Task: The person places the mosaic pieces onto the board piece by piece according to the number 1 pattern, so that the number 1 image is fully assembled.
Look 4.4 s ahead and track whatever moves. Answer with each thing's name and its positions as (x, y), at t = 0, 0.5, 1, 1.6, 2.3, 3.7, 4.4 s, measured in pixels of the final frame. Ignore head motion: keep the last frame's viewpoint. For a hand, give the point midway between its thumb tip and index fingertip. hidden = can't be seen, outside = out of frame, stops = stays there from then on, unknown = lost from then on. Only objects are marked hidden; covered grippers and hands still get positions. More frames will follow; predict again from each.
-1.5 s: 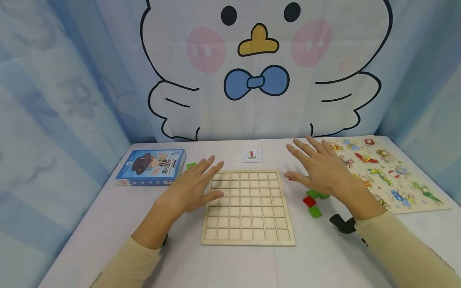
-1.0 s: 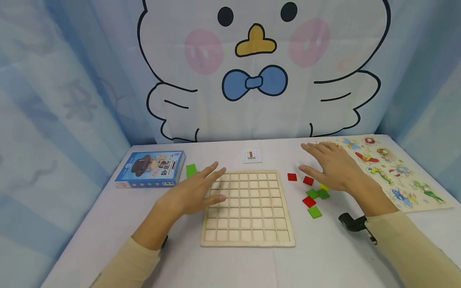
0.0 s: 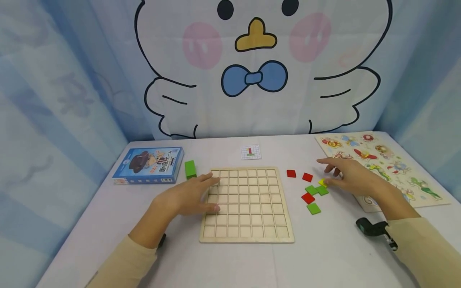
yellow triangle mosaic piece: (322, 182) (322, 182) (323, 178) (318, 168) (306, 159) (271, 156) (253, 155)
right hand: (320, 172) (321, 178) (321, 179) (319, 170) (307, 161) (273, 158) (256, 156)

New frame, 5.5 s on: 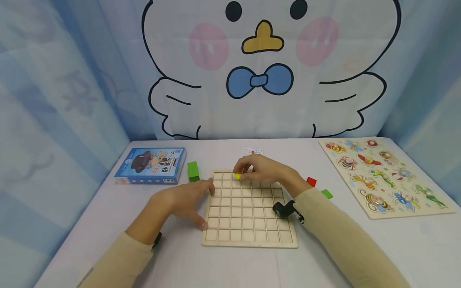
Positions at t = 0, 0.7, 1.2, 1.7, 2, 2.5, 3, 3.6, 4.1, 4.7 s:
yellow triangle mosaic piece: (238, 176) (235, 181) (235, 183) stops
right hand: (239, 176) (234, 182) (235, 182) (236, 184) (237, 185) (246, 178) (264, 173) (287, 170) (297, 170) (306, 171)

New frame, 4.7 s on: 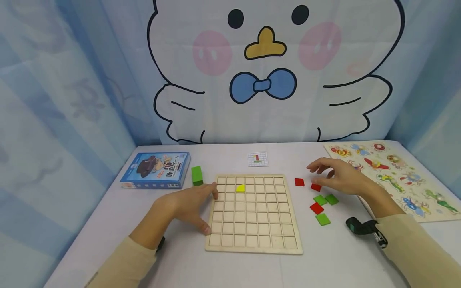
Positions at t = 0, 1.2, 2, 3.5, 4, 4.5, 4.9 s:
red square mosaic piece: (316, 187) (317, 184) (316, 179) (289, 159) (278, 157) (271, 154) (264, 156)
right hand: (310, 175) (314, 185) (315, 179) (290, 162) (281, 159) (273, 155) (265, 158)

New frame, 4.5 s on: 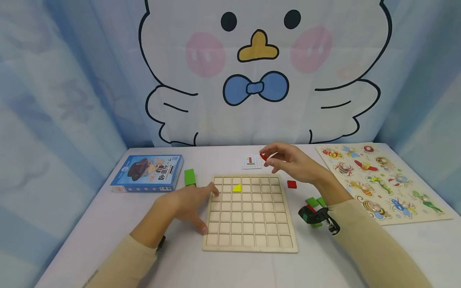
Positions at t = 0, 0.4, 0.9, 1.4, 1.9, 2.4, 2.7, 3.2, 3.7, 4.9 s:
red square mosaic piece: (264, 157) (257, 159) (251, 163) (245, 175) (246, 183) stops
right hand: (266, 158) (258, 160) (251, 163) (247, 175) (245, 183) (247, 186) (251, 183) (260, 173) (271, 170) (290, 178)

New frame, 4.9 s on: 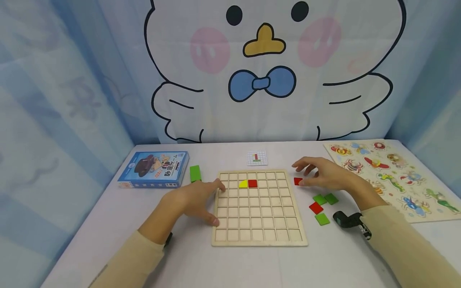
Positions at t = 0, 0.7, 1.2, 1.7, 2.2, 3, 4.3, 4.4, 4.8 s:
red square mosaic piece: (297, 181) (298, 181) (297, 171) (294, 166) (286, 166) (267, 166) (252, 187) (251, 187) (251, 192)
right hand: (297, 176) (297, 180) (297, 173) (293, 168) (286, 168) (267, 169) (252, 187) stops

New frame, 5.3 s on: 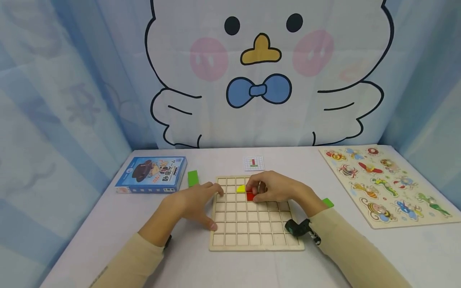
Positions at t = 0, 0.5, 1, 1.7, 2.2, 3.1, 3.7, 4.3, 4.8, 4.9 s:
right hand: (251, 196) (253, 194) (261, 189) (283, 193) (292, 197) (306, 207) (312, 215) (312, 210) (308, 207) (308, 204)

